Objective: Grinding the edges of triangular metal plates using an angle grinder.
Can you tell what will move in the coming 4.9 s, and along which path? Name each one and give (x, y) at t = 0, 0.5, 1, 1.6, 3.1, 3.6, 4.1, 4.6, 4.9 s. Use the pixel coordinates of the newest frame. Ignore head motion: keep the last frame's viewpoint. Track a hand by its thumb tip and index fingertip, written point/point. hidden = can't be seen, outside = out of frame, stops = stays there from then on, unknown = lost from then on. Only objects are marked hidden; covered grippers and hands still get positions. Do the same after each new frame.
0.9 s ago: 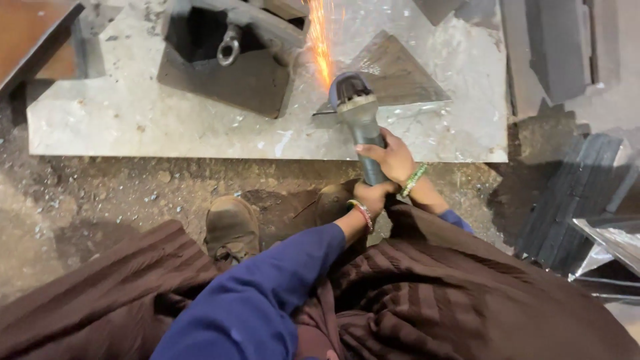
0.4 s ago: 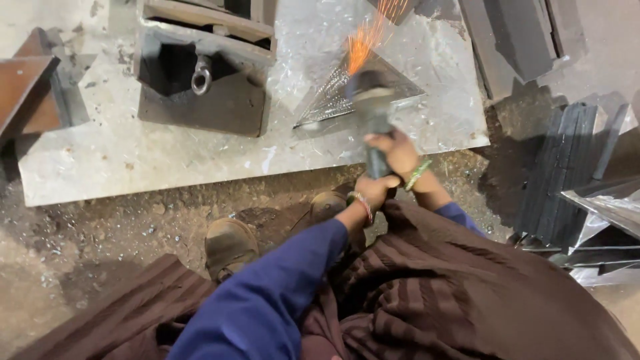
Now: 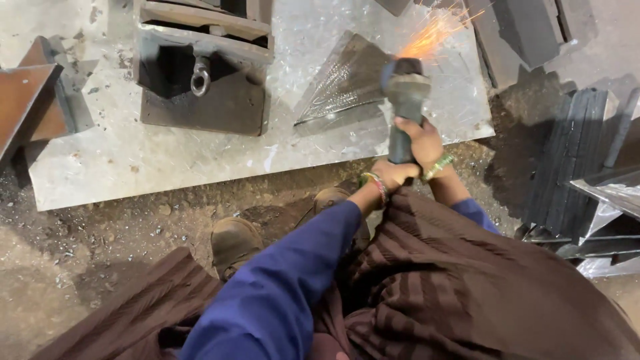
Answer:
angle grinder: (405, 106) (400, 99) (384, 103) (381, 127) (386, 87) (419, 116) (385, 67) (445, 139) (415, 112)
left hand: (415, 171)/(407, 176) (413, 164)/(405, 168) (403, 163)/(399, 169) (401, 190)/(393, 194) (412, 151)/(411, 156) (428, 177)/(422, 180) (412, 127)/(412, 136) (435, 199)/(426, 196) (427, 185)/(415, 179)
right hand: (395, 125)/(396, 121) (390, 120)/(391, 115) (377, 120)/(383, 118) (375, 140)/(381, 139) (384, 98)/(391, 98) (412, 127)/(415, 127) (385, 81)/(386, 82) (439, 135)/(438, 134) (400, 124)/(403, 119)

